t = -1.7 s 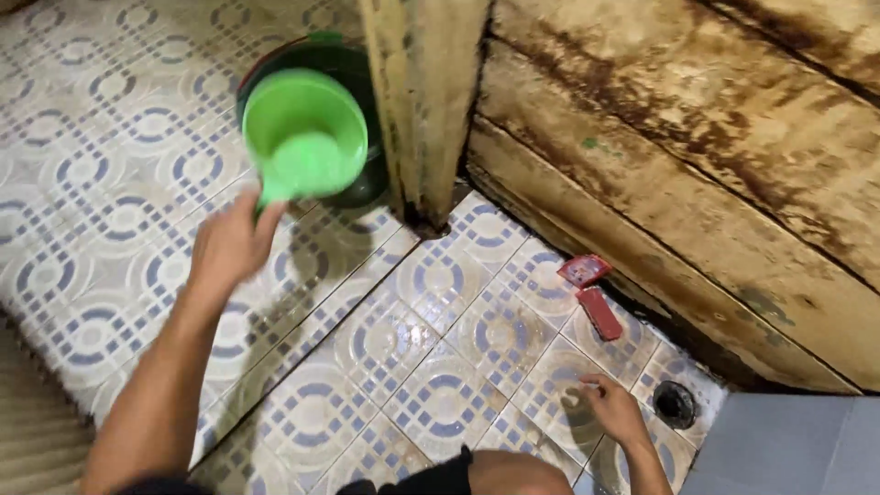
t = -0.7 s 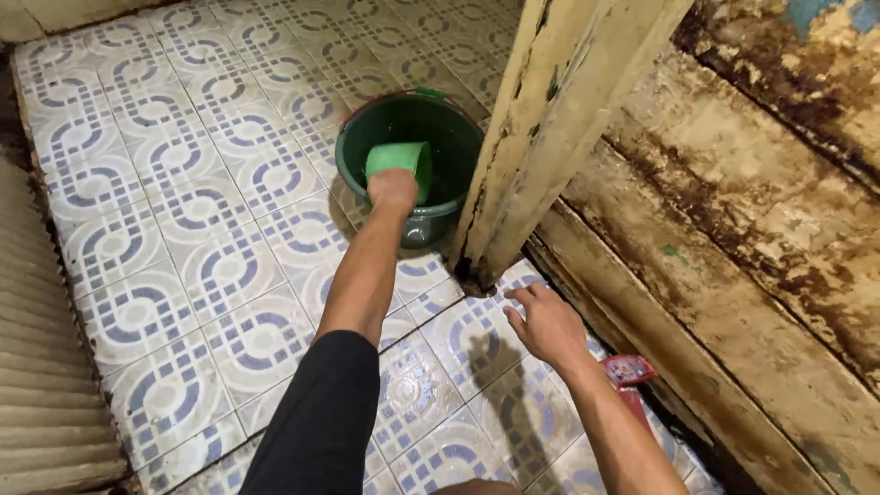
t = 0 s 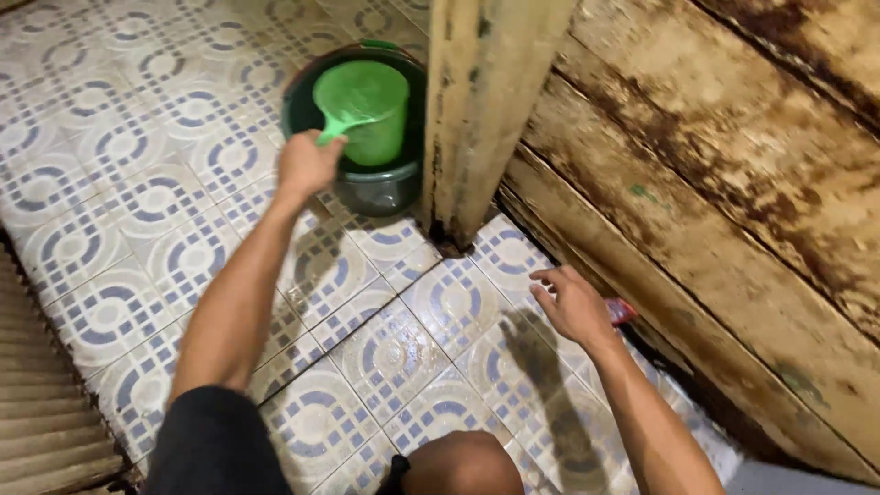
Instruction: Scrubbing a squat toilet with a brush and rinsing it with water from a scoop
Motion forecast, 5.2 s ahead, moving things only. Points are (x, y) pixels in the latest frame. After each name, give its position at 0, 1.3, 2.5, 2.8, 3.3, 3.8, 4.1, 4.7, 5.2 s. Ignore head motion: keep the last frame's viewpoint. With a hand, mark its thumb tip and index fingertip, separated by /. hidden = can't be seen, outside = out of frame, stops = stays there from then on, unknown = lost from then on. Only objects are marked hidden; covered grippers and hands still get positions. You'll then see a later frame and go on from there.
green plastic water scoop: (362, 110) (398, 292) (381, 266) (419, 279) (482, 292) (548, 308) (551, 299) (574, 284) (556, 281)
left hand: (344, 139)/(332, 145) (364, 332)/(353, 330) (355, 283)/(338, 281) (392, 294)/(375, 291) (446, 295)/(440, 299) (503, 311)/(502, 314) (509, 311)/(507, 311) (542, 333)/(524, 326) (492, 326)/(489, 325)
right hand: (537, 290)/(534, 278) (550, 341)/(544, 333) (549, 347)/(545, 340) (550, 354)/(547, 347) (552, 353)/(548, 350) (555, 331)/(551, 326) (563, 327)/(559, 331) (551, 303)/(544, 311) (565, 314)/(572, 316)

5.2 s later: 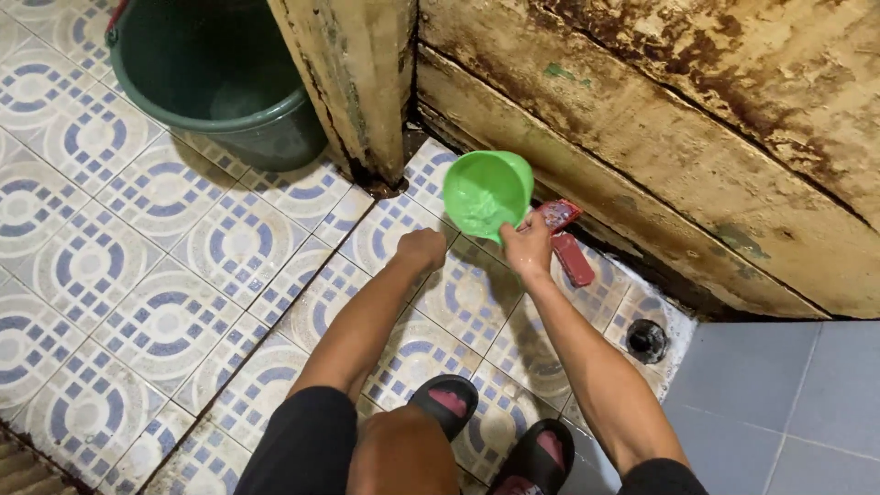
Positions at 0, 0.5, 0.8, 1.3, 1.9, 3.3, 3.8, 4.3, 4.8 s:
green plastic water scoop: (488, 194) (470, 180) (476, 182) (483, 176) (392, 229) (205, 61) (6, 104) (183, 205) (142, 261)
left hand: (440, 258)/(437, 257) (450, 238)/(443, 233) (451, 231)/(446, 229) (471, 226)/(461, 230) (330, 223)/(336, 223) (171, 235)/(177, 228) (127, 225)/(136, 217) (185, 299)/(195, 293) (192, 321)/(196, 315)
right hand: (503, 226)/(512, 227) (483, 224)/(502, 224) (480, 229)/(503, 221) (502, 240)/(511, 221) (443, 258)/(442, 251) (241, 93)/(251, 102) (100, 141)/(107, 142) (227, 224)/(233, 203) (202, 270)/(202, 249)

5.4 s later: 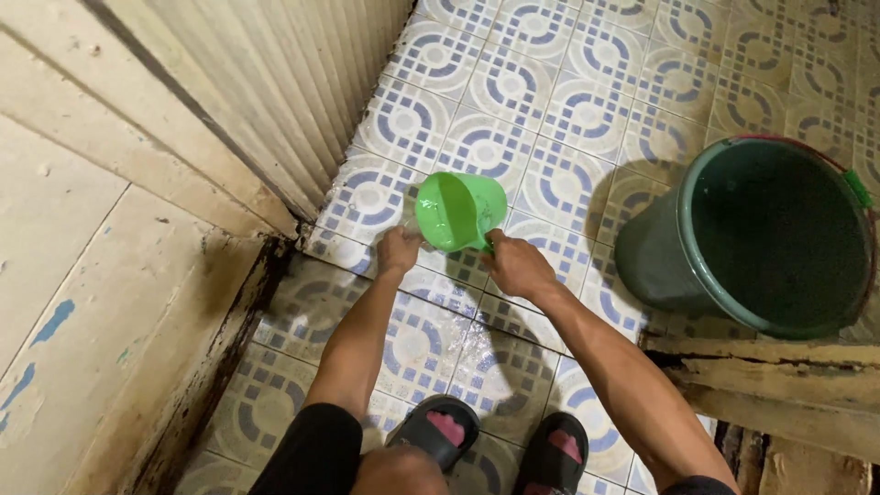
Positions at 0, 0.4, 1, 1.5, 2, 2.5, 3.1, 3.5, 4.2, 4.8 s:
green plastic water scoop: (459, 212) (457, 199) (503, 122) (470, 120) (529, 76) (753, 113) (772, 229) (702, 225) (820, 146) (464, 235)
left hand: (417, 239)/(415, 242) (390, 243)/(397, 243) (360, 253)/(365, 248) (335, 287)/(342, 280) (313, 300)/(317, 314) (338, 314)/(341, 316) (423, 326)/(425, 318) (614, 273)/(612, 264) (591, 230)/(588, 208) (220, 454)/(232, 429)
right hand: (484, 266)/(489, 247) (484, 241)/(492, 233) (505, 168)/(520, 158) (500, 174)/(501, 162) (532, 144)/(538, 120) (730, 184)/(740, 180) (733, 278)/(745, 267) (703, 258)/(703, 258) (789, 191)/(781, 203) (497, 257)/(502, 261)

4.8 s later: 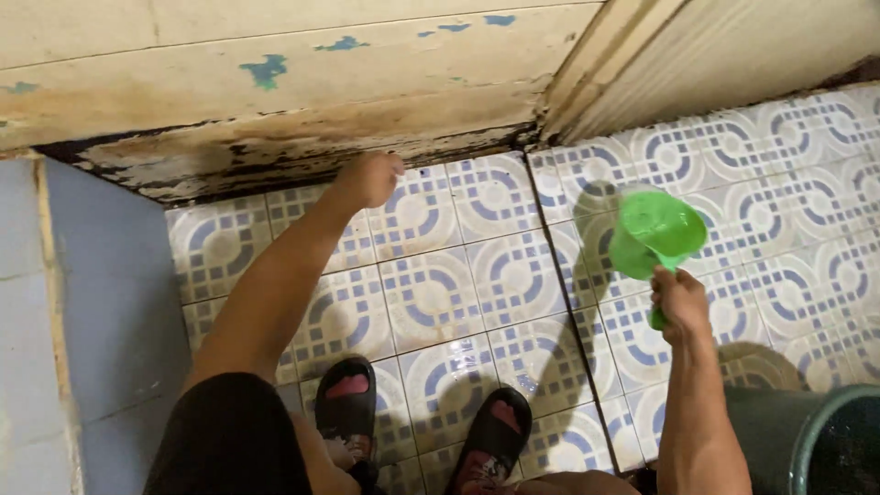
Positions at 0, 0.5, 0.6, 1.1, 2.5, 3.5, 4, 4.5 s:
green plastic water scoop: (656, 234) (561, 195) (551, 193) (518, 183) (456, 196) outside outside (834, 447)
left hand: (391, 176)/(405, 174) (363, 223)/(370, 218) (361, 226)/(367, 220) (340, 233)/(345, 228) (366, 267)/(368, 266) (554, 255)/(556, 256) (528, 244)/(533, 245) (512, 240)/(520, 239)
right hand: (659, 269)/(657, 276) (574, 233)/(582, 232) (567, 232)/(575, 230) (529, 223)/(545, 215) (500, 244)/(503, 239) outside outside (809, 447)/(791, 459)

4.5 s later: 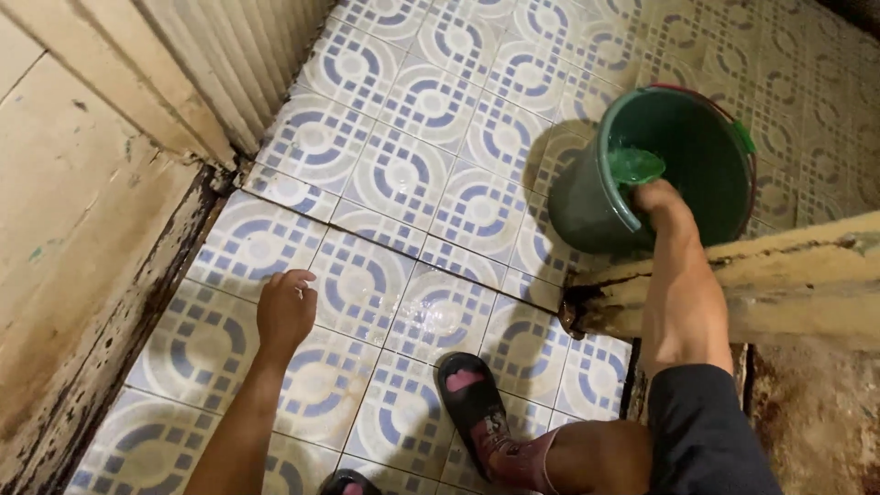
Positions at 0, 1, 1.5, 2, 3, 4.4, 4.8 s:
green plastic water scoop: (635, 168) (535, 84) (108, 332) outside outside outside outside
left hand: (306, 294)/(312, 283) (130, 351)/(142, 339) outside outside outside outside outside
right hand: (625, 185)/(626, 199) (571, 124)/(568, 160) (235, 324)/(255, 320) outside outside outside unknown

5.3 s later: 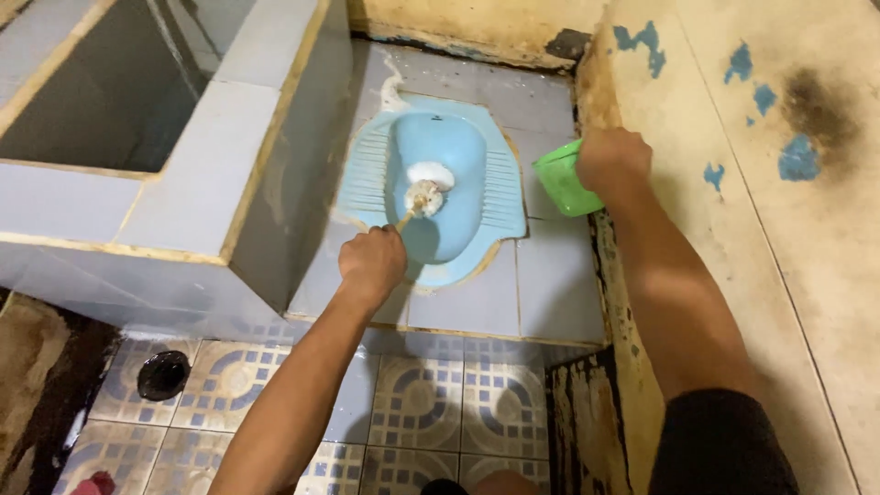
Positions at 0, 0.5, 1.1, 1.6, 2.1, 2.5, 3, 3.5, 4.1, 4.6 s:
green plastic water scoop: (567, 179) (546, 141) (502, 126) (469, 144) (505, 127) (535, 125) (532, 135) (493, 162) (162, 13) (159, 94)
toilet brush with cream handle: (407, 219) (397, 219) (385, 224) (393, 221) (392, 227) (396, 240) (374, 264) (364, 277) (330, 289) (330, 289)
left hand: (384, 250)/(381, 251) (373, 253)/(371, 256) (359, 256)/(357, 258) (369, 239)/(369, 247) (379, 257)/(369, 257) (370, 266)/(369, 269) (333, 322)/(331, 311) (308, 338)/(313, 337) (102, 238)/(105, 230) (96, 151)/(107, 160)
right hand: (596, 162)/(595, 164) (579, 137)/(582, 129) (537, 141)/(534, 121) (484, 164)/(478, 164) (516, 164)/(510, 155) (573, 150)/(567, 133) (576, 154)/(581, 154) (501, 209)/(503, 214) (237, 102)/(251, 88) (173, 112)/(191, 109)

